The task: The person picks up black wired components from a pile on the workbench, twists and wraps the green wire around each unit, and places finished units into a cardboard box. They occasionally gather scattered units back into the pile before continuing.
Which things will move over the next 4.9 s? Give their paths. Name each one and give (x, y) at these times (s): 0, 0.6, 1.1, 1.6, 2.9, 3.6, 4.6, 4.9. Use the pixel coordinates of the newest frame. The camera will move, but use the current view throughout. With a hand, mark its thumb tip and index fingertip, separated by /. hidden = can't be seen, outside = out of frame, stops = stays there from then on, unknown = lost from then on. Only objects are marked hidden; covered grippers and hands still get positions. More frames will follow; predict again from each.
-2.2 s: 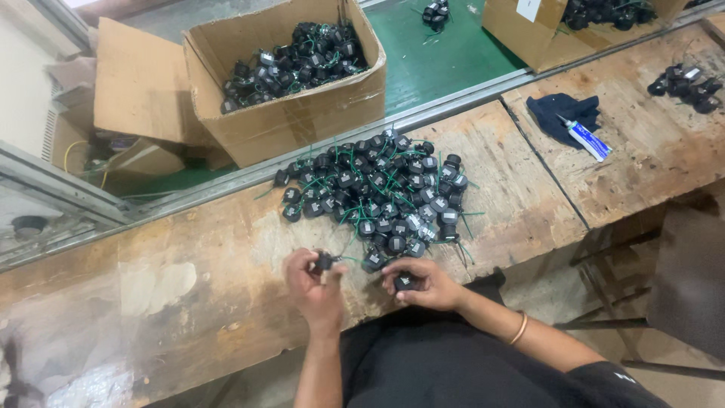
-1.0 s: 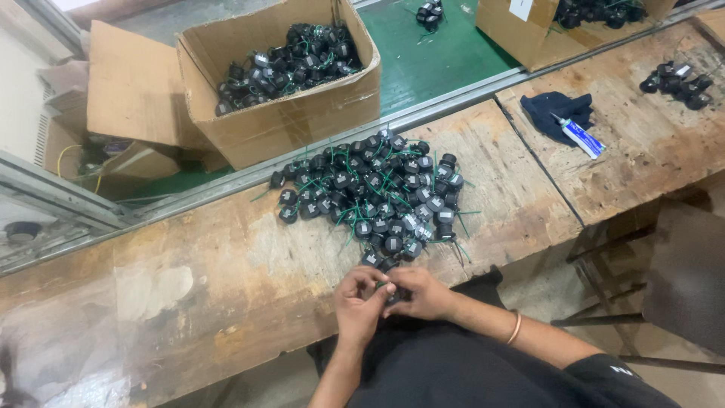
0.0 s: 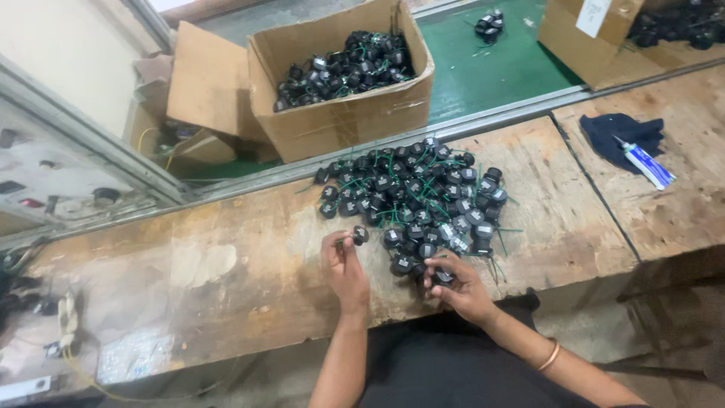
black component with green wire: (359, 235) (440, 291) (440, 283) (439, 278) hidden hidden hidden hidden
black component with green wire: hidden hidden hidden hidden (426, 277) (434, 288) stops
left hand: (352, 238)/(351, 234) (418, 279)/(429, 275) (436, 280)/(423, 277) (422, 281)/(413, 270) (406, 266)/(414, 258) (430, 278)/(417, 273) (378, 225)/(382, 196) (369, 228)/(363, 202)
right hand: (431, 290)/(425, 265) (432, 316)/(428, 281) (428, 290)/(430, 270) (431, 291)/(434, 266) (424, 296)/(414, 261) (433, 302)/(429, 277) (428, 292)/(430, 274) (429, 290)/(423, 270)

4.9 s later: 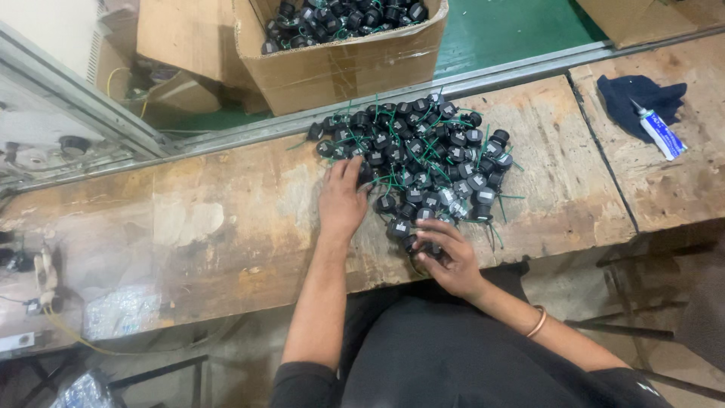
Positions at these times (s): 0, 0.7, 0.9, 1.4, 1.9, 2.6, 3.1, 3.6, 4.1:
black component with green wire: (365, 173) (429, 251) (431, 253) (421, 265) (429, 261) (429, 250) (439, 241) (430, 254) (441, 264)
left hand: (363, 190)/(359, 162) (423, 240)/(421, 235) (420, 243)/(421, 233) (421, 257)/(413, 251) (423, 266)/(419, 259) (365, 157)/(358, 134) (339, 188)/(334, 181) (423, 258)/(416, 248) (357, 185)/(339, 166)
right hand: (422, 255)/(417, 235) (422, 264)/(418, 223) (423, 265)/(415, 233) (422, 278)/(412, 247) (419, 271)/(418, 250) (422, 263)/(417, 236) (425, 253)/(425, 224) (419, 269)/(419, 247) (412, 273)/(421, 259)

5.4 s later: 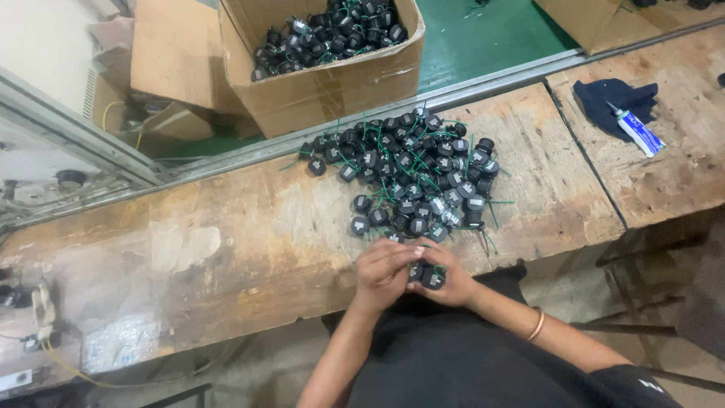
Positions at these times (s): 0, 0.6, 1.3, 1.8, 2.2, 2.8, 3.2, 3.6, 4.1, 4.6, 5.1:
black component with green wire: (434, 278) (442, 279) (455, 247) (456, 246) (454, 255) (450, 254) (450, 254) (452, 257) (442, 253) outside hidden
black component with green wire: (417, 271) (417, 277) (438, 239) (439, 237) (437, 249) (434, 253) (432, 253) (433, 258) (420, 254) (381, 4) hidden
black component with green wire: (359, 226) (359, 226) (374, 259) (420, 252) (414, 257) (423, 273) (417, 267) (417, 266) (408, 264) (384, 27) hidden
left hand: (408, 257)/(416, 251) (363, 251)/(360, 240) (377, 252)/(377, 250) (403, 262)/(407, 251) (416, 251)/(404, 248) (417, 255)/(431, 241) (417, 252)/(425, 242) (418, 254)/(420, 241) (394, 253)/(392, 239) (382, 246)/(384, 218) (386, 241)/(382, 234)
right hand: (410, 285)/(410, 254) (418, 292)/(412, 268) (443, 253)/(424, 228) (431, 254)/(425, 230) (430, 266)/(423, 242) (430, 266)/(413, 241) (424, 266)/(417, 242) (421, 272)/(417, 249) (417, 273)/(406, 248) (370, 6)/outside (361, 114)/(345, 92)

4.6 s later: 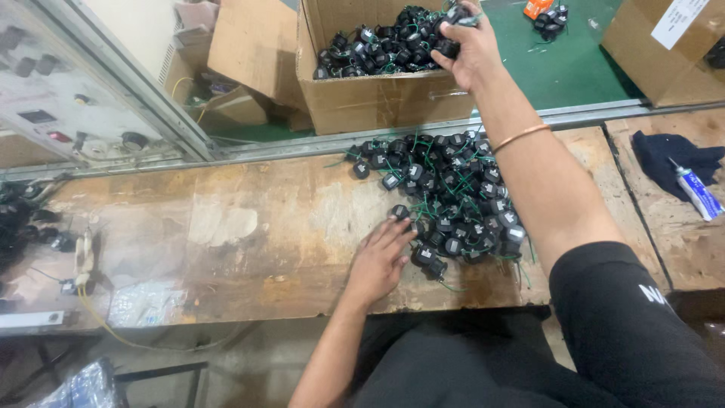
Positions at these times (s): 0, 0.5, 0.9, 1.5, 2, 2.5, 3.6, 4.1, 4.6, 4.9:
black component with green wire: (424, 256) (424, 256) (415, 268) (435, 290) (438, 292) (447, 287) hidden hidden hidden hidden
black component with green wire: (414, 230) (414, 230) (414, 230) (414, 230) (414, 230) hidden (444, 283) (450, 294) (458, 280) hidden
black component with green wire: (400, 213) (400, 213) (400, 213) (400, 213) (400, 213) (400, 213) (400, 213) (400, 213) (387, 232) (444, 297)
left hand: (405, 259)/(412, 232) (410, 255)/(407, 248) (408, 264)/(404, 260) (424, 273)/(427, 264) (440, 274)/(422, 268) (382, 252)/(385, 241) (420, 280)/(430, 270) (400, 260)/(392, 248) (377, 235)/(374, 231) (432, 266)/(428, 260)
right hand: (439, 26)/outside (409, 127)/(399, 103) (447, 284)/(436, 237) (427, 311)/(422, 288) (424, 303)/(427, 276) (433, 294)/(430, 275) (438, 301)/(434, 273) (432, 308)/(436, 287) (438, 296)/(434, 260) (422, 320)/(419, 282)

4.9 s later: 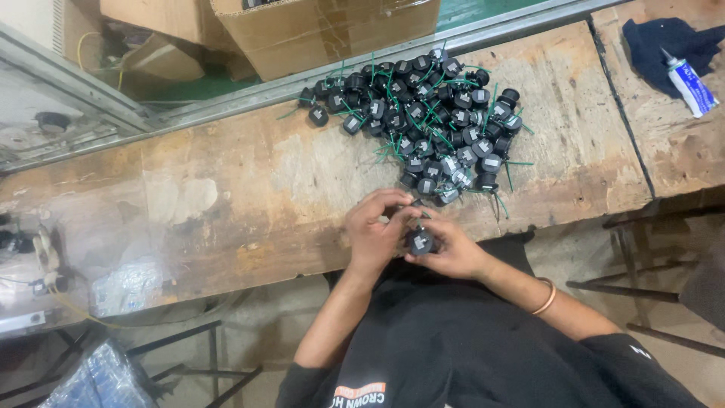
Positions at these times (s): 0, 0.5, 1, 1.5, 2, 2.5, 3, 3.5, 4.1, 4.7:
black component with green wire: (420, 241) (428, 233) (452, 231) (459, 216) (451, 225) (480, 215) (473, 211) (479, 213) hidden hidden
black component with green wire: (426, 186) (426, 186) (426, 186) (435, 207) (431, 213) (460, 204) (453, 204) (464, 208) (464, 197) (462, 213)
black component with green wire: hidden hidden hidden (411, 166) (411, 166) (420, 193) (430, 220) (436, 221) (442, 203) (449, 202)
black component with green wire: hidden hidden hidden hidden hidden hidden hidden (427, 187) (404, 177) (427, 224)
left hand: (411, 208)/(405, 203) (416, 239)/(408, 231) (402, 191)/(409, 172) (405, 207)/(405, 194) (425, 212)/(414, 207) (420, 155)/(420, 146) (422, 201)/(430, 193) (410, 199)/(399, 199) (410, 178)/(384, 156) (419, 205)/(396, 187)
right hand: (408, 261)/(402, 224) (415, 256)/(412, 229) (422, 245)/(431, 228) (425, 227)/(423, 206) (426, 226)/(431, 200) (446, 215)/(457, 188) (446, 216)/(445, 192) (454, 223)/(456, 198) (464, 205)/(451, 185) (442, 221)/(443, 188)

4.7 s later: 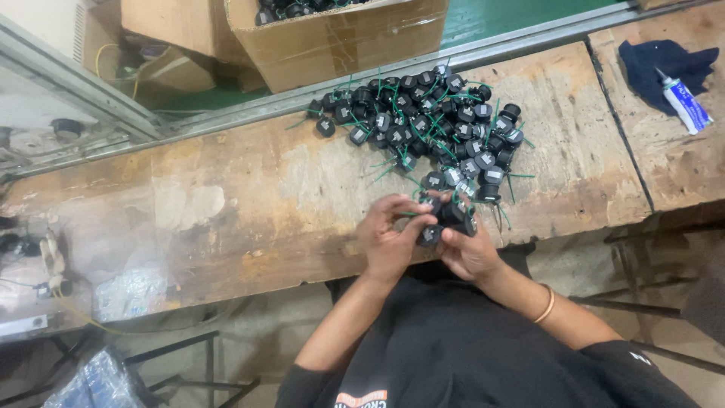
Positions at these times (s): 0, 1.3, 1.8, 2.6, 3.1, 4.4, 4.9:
black component with green wire: hidden (399, 170) (386, 182) (444, 232) (438, 238) hidden hidden
black component with green wire: hidden hidden (380, 166) (380, 166) (380, 166) (449, 238) (497, 252)
left hand: (422, 216)/(400, 197) (379, 178)/(377, 171) (359, 182)/(359, 175) (417, 224)/(415, 220) (363, 194)/(352, 192) (438, 235)/(426, 210) (389, 216)/(384, 194)

